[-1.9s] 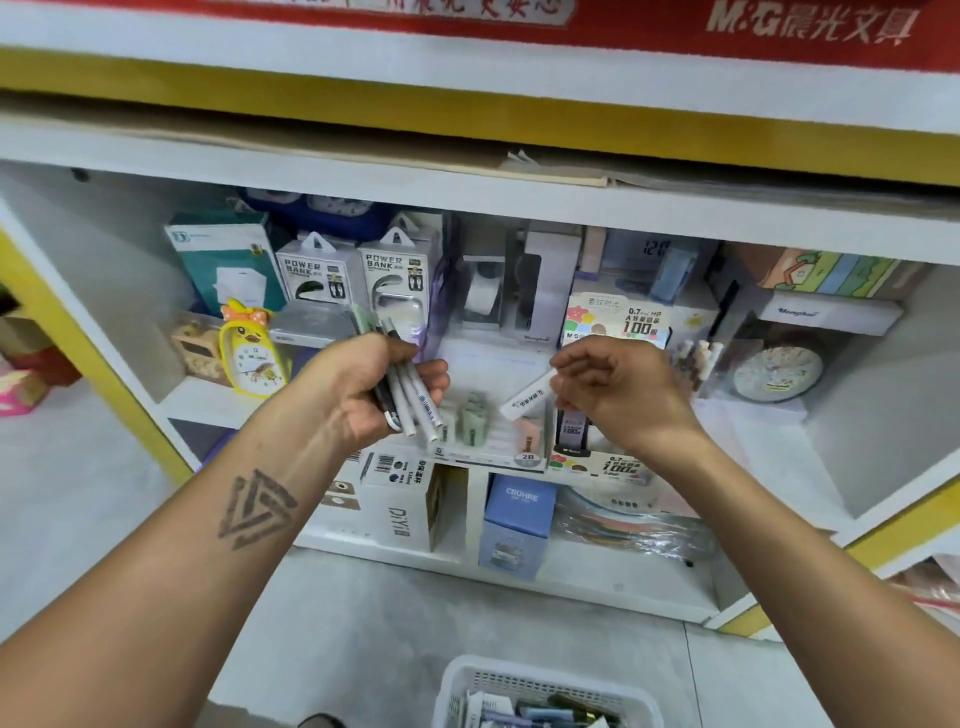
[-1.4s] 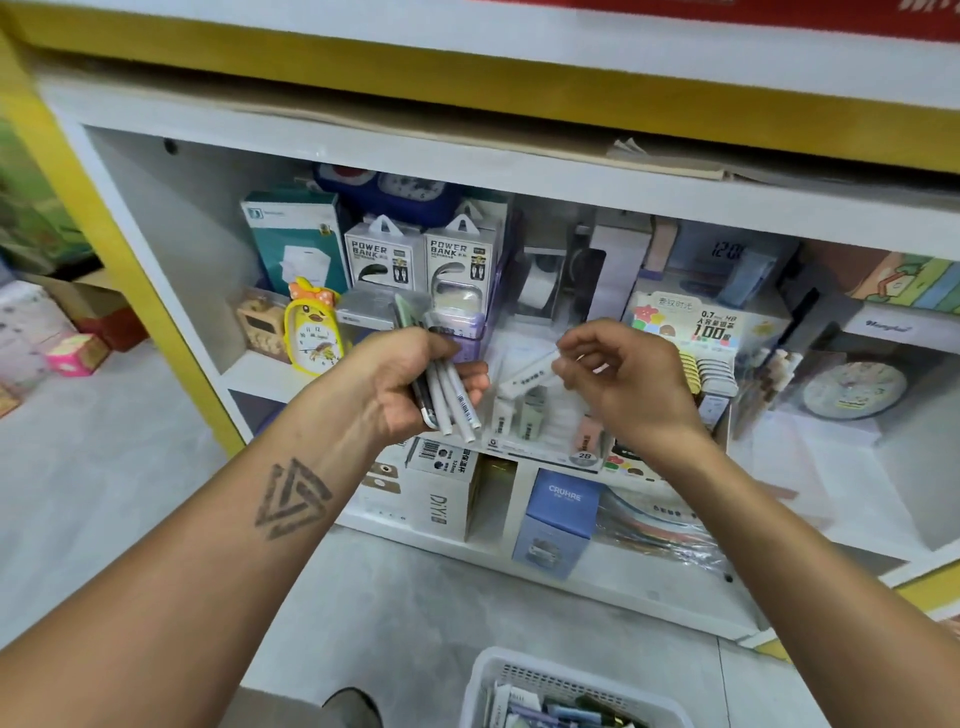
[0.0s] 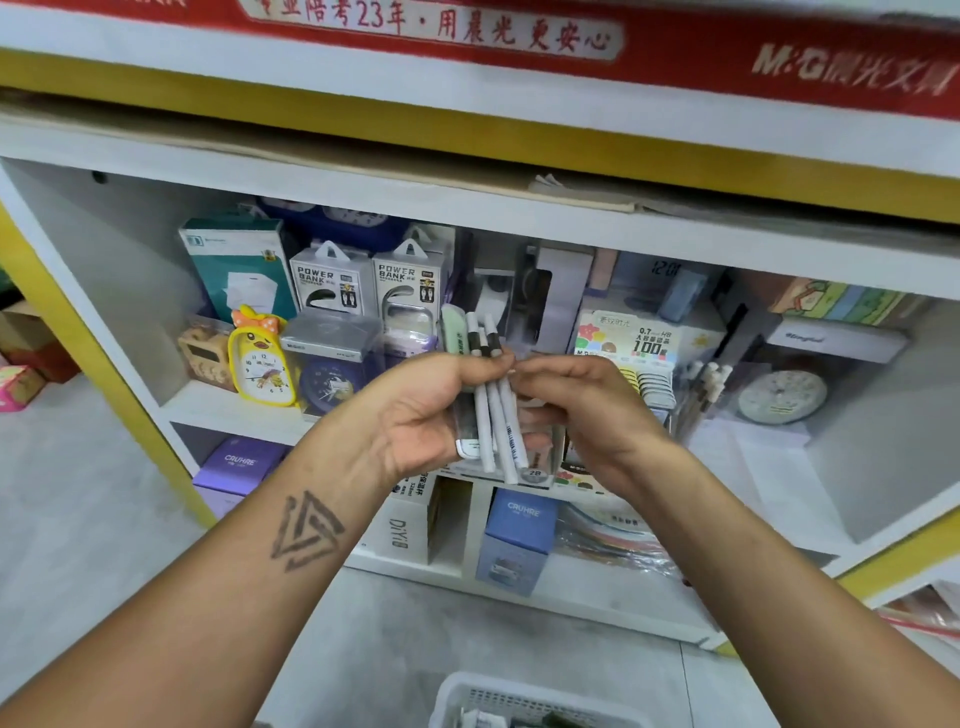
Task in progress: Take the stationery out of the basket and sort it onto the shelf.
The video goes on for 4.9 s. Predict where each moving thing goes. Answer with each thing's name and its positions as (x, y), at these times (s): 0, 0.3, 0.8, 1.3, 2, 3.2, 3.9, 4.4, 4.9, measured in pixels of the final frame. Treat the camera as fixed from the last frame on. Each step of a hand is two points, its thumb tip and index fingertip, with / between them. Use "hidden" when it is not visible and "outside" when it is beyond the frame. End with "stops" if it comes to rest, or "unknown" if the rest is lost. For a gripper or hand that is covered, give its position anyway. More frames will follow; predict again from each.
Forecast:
white eraser: hidden (554, 392) (553, 394) (489, 374) hidden hidden hidden hidden hidden
grey-white pen: (510, 408) (501, 407) (466, 414) (408, 412) (393, 418) (736, 400) (725, 407) (708, 418) hidden
grey-white pen: (498, 408) (491, 409) (459, 417) (398, 417) (385, 421) (614, 439) (647, 451) (637, 456) (665, 463)
grey-white pen: (482, 405) (482, 406) (449, 414) (390, 411) (374, 419) (599, 434) (634, 446) (625, 449) (649, 456)
green eraser: (454, 333) (453, 340) (422, 337) (393, 339) (348, 341) (578, 356) (618, 378) (610, 379) (642, 387)
pale blue pencil lead case: (465, 420) (468, 421) (437, 424) (378, 420) (361, 427) (581, 438) (615, 448) (607, 448) (626, 454)
left hand: (515, 376)/(531, 379) (514, 379)/(527, 389) (467, 380)/(477, 383) (410, 370)/(428, 380) (396, 386)/(419, 394) (626, 410)/(635, 412) (663, 424)/(672, 422) (654, 424)/(664, 423) (689, 436)/(695, 433)
right hand: (512, 380)/(500, 376) (576, 371)/(570, 368) (575, 379)/(576, 379) (517, 367)/(512, 345) (474, 395)/(458, 388) (780, 350)/(785, 343) (752, 379)/(759, 370) (720, 389)/(725, 391) (704, 377)/(694, 372)

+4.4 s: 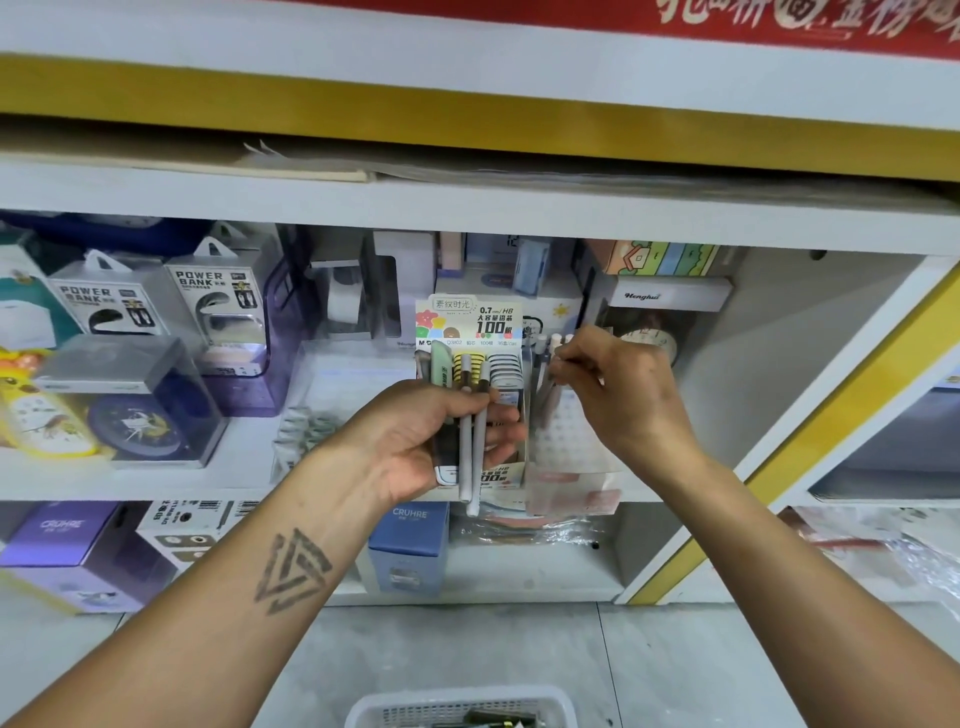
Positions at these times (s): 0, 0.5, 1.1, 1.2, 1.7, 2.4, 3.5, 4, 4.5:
grey-white pen: (478, 447) (500, 451) (590, 384) (569, 388) (549, 396) hidden hidden hidden hidden
grey-white pen: (465, 441) (483, 446) (492, 445) (494, 444) (491, 447) (606, 394) (566, 388) hidden hidden
green eraser: (441, 368) (468, 374) (454, 364) (456, 367) (456, 372) (474, 388) (509, 412) (527, 403) (494, 372)
pale blue pencil lead case: (446, 444) (459, 449) (467, 448) (467, 447) (457, 452) (457, 436) (495, 417) (501, 439) (380, 434)
left hand: (491, 410)/(504, 406) (519, 418)/(529, 413) (507, 414)/(521, 412) (504, 416)/(520, 411) (508, 418)/(516, 410) (529, 413)/(518, 410) (547, 462)/(516, 448) (542, 436)/(566, 432) (436, 377)/(447, 394)
right hand: (558, 361)/(563, 362) (533, 352)/(528, 348) (609, 346)/(616, 338) (592, 355)/(602, 351) (558, 373)/(554, 374) (636, 329)/(637, 314) (594, 361)/(571, 332) (545, 380)/(538, 375) (493, 379)/(488, 360)

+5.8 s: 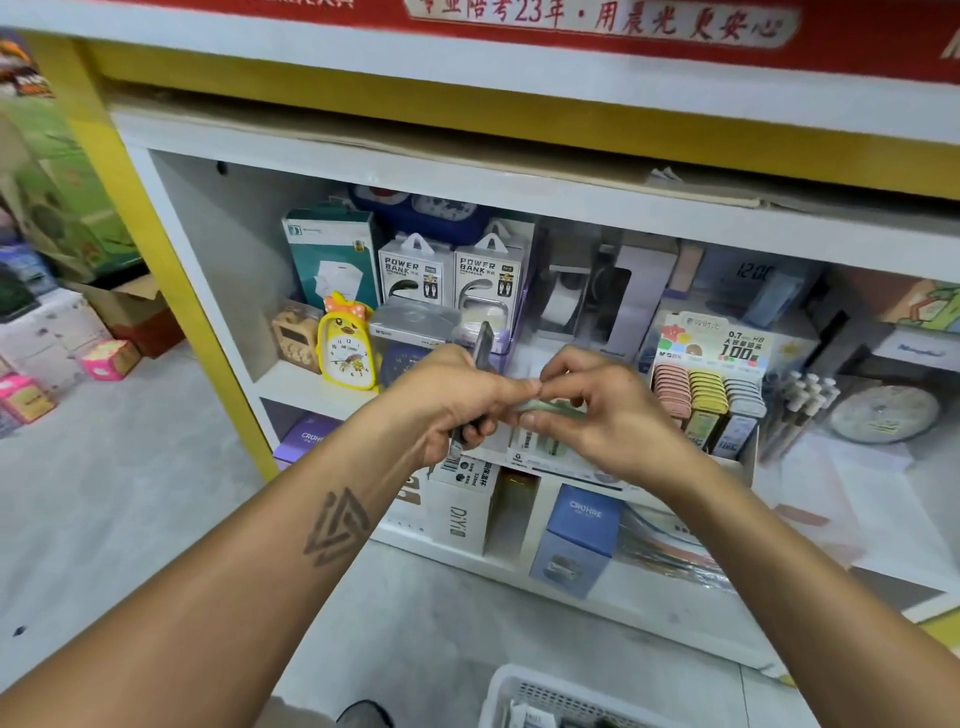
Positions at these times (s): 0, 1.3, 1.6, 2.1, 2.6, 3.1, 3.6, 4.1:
pale blue pencil lead case: (471, 383) (504, 404) (560, 366) (772, 415) (750, 424) (759, 455) stops
left hand: (537, 381)/(511, 393) (506, 390)/(515, 373) (555, 362)/(556, 349) (679, 412)/(695, 380) (670, 443)/(714, 385) (642, 674)/(648, 670) outside outside
right hand: (519, 418)/(520, 403) (576, 397)/(558, 385) (593, 399)/(588, 387) (800, 384)/(806, 366) (793, 418)/(769, 410) (748, 690)/(728, 694) outside outside

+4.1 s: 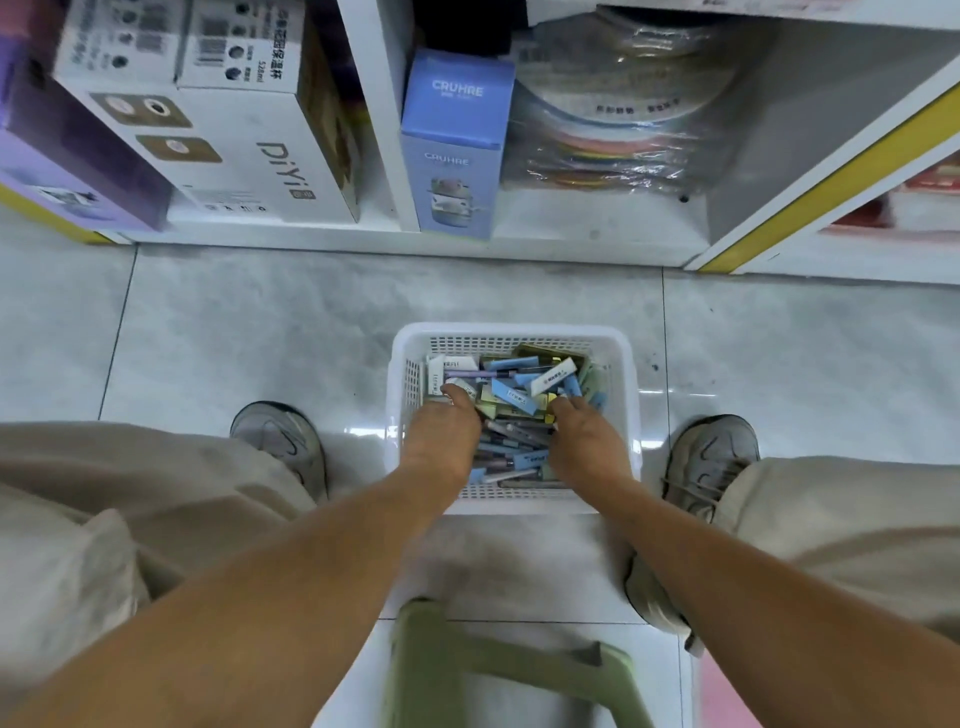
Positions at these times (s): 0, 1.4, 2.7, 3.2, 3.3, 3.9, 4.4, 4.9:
blue eraser: hidden (558, 403) (559, 382) (572, 378) (581, 375) (723, 245) hidden hidden
bunch of lead cases and stationery: hidden hidden (508, 401) (484, 405) (486, 397) (445, 239) outside outside
grey-white pen: hidden hidden hidden (543, 437) (551, 441) (616, 326) outside hidden
left hand: (439, 436)/(449, 382) (497, 442)/(508, 384) (495, 439)/(506, 408) (505, 422)/(507, 394) (506, 419)/(505, 390) (498, 291)/(498, 243) outside unknown
right hand: (567, 436)/(555, 415) (559, 427)/(574, 412) (546, 395)/(546, 387) (589, 400)/(576, 388) (594, 394)/(585, 384) (706, 248)/(720, 177) unknown

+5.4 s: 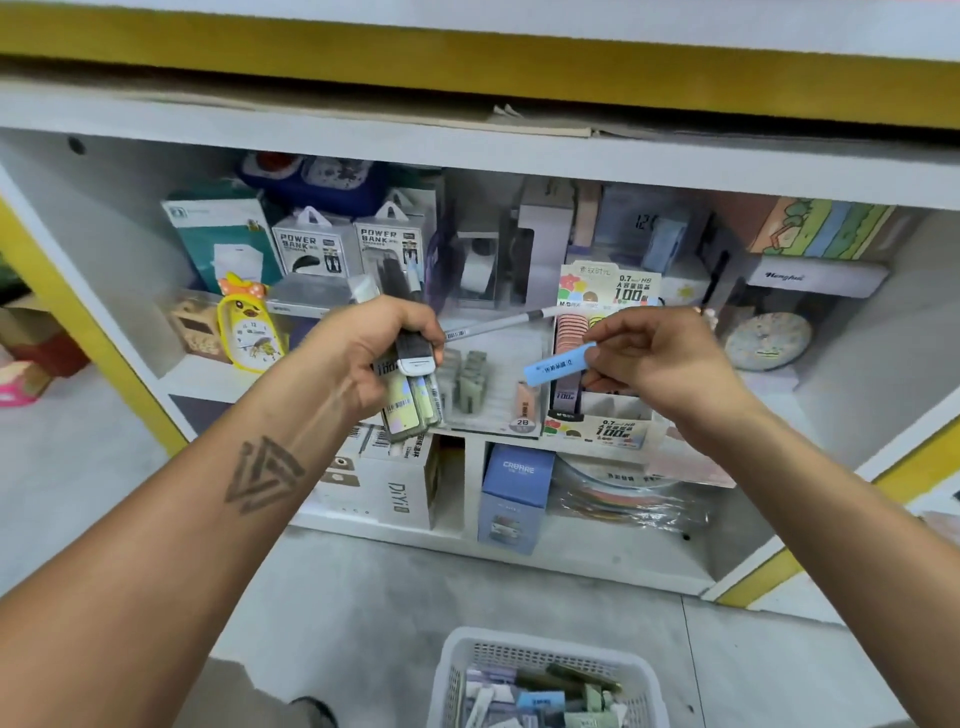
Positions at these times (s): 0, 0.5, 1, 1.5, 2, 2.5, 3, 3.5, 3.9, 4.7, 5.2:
blue eraser: (558, 365) (501, 394) (495, 399) hidden hidden hidden (496, 395) stops
bunch of lead cases and stationery: (405, 365) (378, 371) (385, 369) (534, 380) (622, 393) (631, 401) (630, 401) (635, 422) (595, 424) (405, 361) (351, 370)
grey-white pen: (502, 323) (467, 330) (476, 326) (683, 327) (738, 354) (716, 362) (703, 361) hidden hidden hidden hidden
white eraser: hidden hidden hidden hidden hidden (666, 330) (670, 332) (698, 358) (681, 311) (531, 363) (460, 326)
light blue pen: hidden hidden hidden hidden hidden hidden hidden hidden (651, 368) (428, 286) (367, 292)
left hand: (436, 352)/(433, 339) (408, 358)/(407, 342) (417, 353)/(414, 338) (581, 371)/(584, 364) (671, 384)/(663, 372) (678, 403)/(672, 394) (681, 404)/(674, 395) (690, 437)/(695, 428) (648, 441)/(655, 424) (444, 354)/(443, 343) (387, 360)/(381, 350)
right hand: (588, 357)/(584, 348) (516, 378)/(508, 371) (513, 378)/(498, 369) (737, 281)/(749, 276) (759, 326)/(779, 319) (734, 332)/(745, 334) (720, 339)/(727, 348) (680, 325)/(669, 329) (702, 297)/(701, 291) (540, 342)/(534, 320) (487, 310)/(481, 297)

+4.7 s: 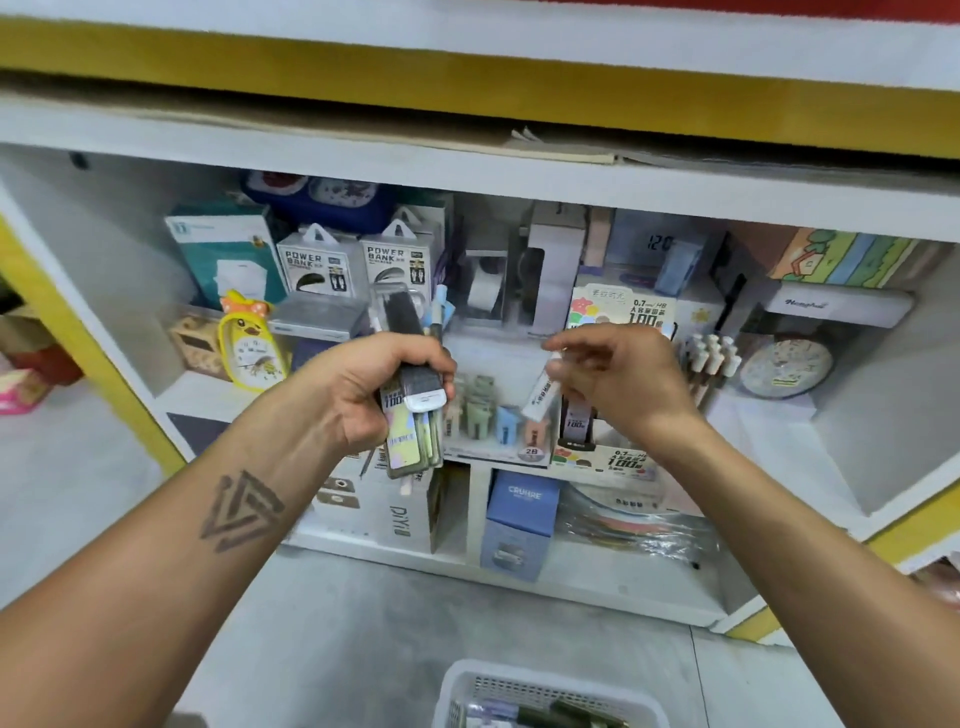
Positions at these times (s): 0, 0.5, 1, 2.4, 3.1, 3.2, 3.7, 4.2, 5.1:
bunch of lead cases and stationery: (413, 390) (355, 398) (354, 406) (586, 417) (618, 426) (618, 426) (616, 431) (628, 437) (642, 440)
white eraser: (543, 392) (469, 351) hidden hidden hidden hidden hidden hidden hidden
grey-white pen: hidden hidden hidden (723, 362) (728, 399) (726, 399) (707, 403) hidden hidden
light blue pen: (438, 312) (374, 317) (377, 325) (637, 359) (675, 371) (671, 375) (674, 381) (755, 374) (741, 388)
left hand: (454, 383)/(453, 371) (394, 388)/(388, 379) (391, 398)/(387, 388) (629, 392)/(625, 392) (667, 409)/(657, 401) (665, 411)/(656, 403) (666, 414)/(657, 410) (676, 428)/(673, 426) (696, 427)/(685, 420)
right hand: (553, 369)/(547, 347) (498, 334)/(492, 322) (467, 356)/(460, 358) (765, 316)/(767, 298) (753, 371)/(756, 356) (748, 373)/(753, 359) (720, 372)/(709, 365) (803, 319)/(802, 302) (777, 358)/(766, 364)

